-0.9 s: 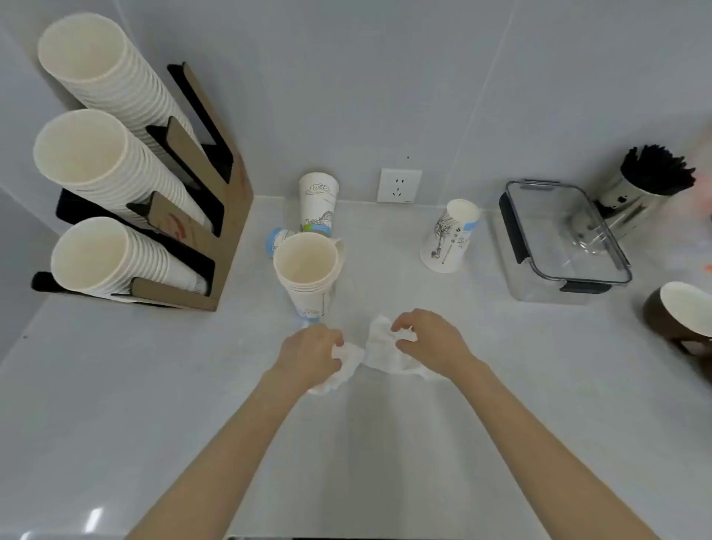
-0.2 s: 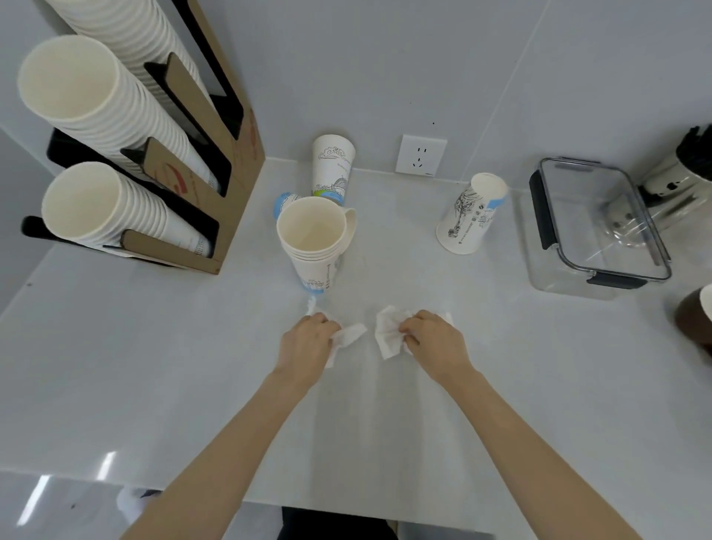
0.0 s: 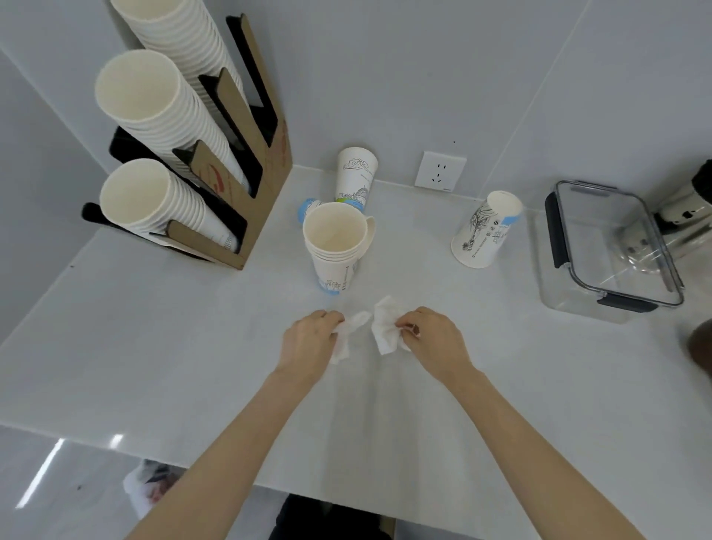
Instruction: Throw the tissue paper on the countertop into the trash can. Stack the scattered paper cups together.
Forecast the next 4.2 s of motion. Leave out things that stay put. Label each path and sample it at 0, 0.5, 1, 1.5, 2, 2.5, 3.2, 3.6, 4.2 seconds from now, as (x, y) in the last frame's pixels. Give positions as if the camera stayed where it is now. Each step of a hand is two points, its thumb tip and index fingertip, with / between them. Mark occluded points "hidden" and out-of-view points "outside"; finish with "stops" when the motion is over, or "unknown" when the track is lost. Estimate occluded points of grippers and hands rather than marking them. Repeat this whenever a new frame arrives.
white tissue paper: (347, 332) (123, 392) outside (106, 508) (112, 511) (112, 511) hidden hidden hidden
white tissue paper: (387, 325) (168, 384) outside (142, 498) (146, 500) (146, 500) hidden hidden hidden
left hand: (329, 328)/(338, 318) (114, 410)/(123, 407) outside (110, 524)/(114, 495) (150, 507)/(146, 488) (27, 499)/(21, 473) (49, 386)/(37, 305) (307, 282)/(278, 203) (355, 260)/(319, 194)
right hand: (408, 328)/(397, 324) (195, 389)/(182, 383) (57, 528)/(35, 538) (154, 489)/(148, 491) (179, 485)/(178, 464) (40, 499)/(39, 481) (70, 365)/(93, 302) (330, 232)/(339, 199) (365, 221)/(383, 216)

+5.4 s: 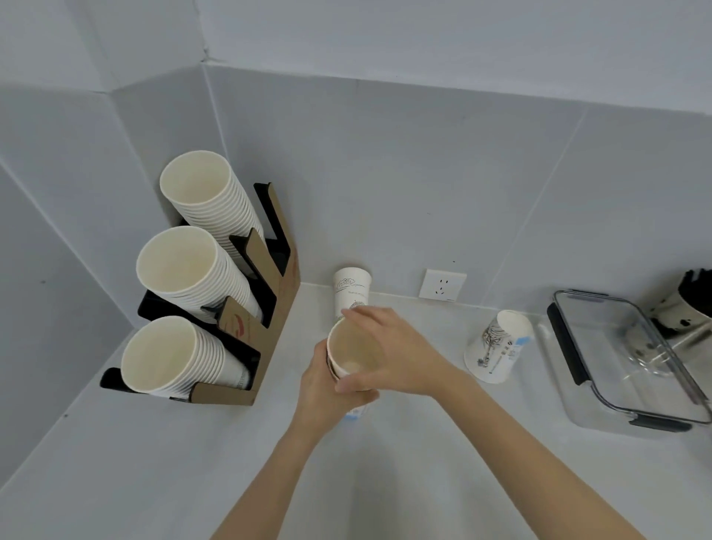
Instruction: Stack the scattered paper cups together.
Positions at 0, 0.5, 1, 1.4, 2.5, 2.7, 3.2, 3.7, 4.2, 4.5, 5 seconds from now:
short stack of paper cups: (352, 367) (335, 337) (333, 325) (332, 326) (435, 348) (446, 348) (445, 346) (452, 350) (450, 342) (446, 344) (359, 321)
paper cup with green and blue print: (352, 289) (352, 289) (346, 286) (381, 226) hidden hidden hidden hidden hidden hidden hidden
paper cup with tree drawing: (498, 346) (498, 346) (498, 346) (498, 346) (498, 346) (498, 346) (493, 311) (491, 278) (456, 329) hidden hidden
left hand: (380, 392)/(344, 339) (358, 355)/(323, 308) (353, 344)/(321, 298) (353, 346)/(321, 298) (457, 375)/(423, 320) (468, 374)/(434, 320) (466, 375)/(436, 318) (474, 376)/(443, 319) (471, 374)/(438, 320) (467, 373)/(433, 322) (393, 349)/(344, 281)
right hand: (336, 383)/(342, 307) (366, 302)/(370, 298) (344, 306)/(363, 310) (355, 265)/(368, 242) (494, 332)/(507, 295) (509, 349)/(485, 308) (517, 331)/(518, 294) (466, 307)/(477, 284) (443, 356)/(468, 306) (435, 354)/(470, 307) (398, 286)/(380, 269)

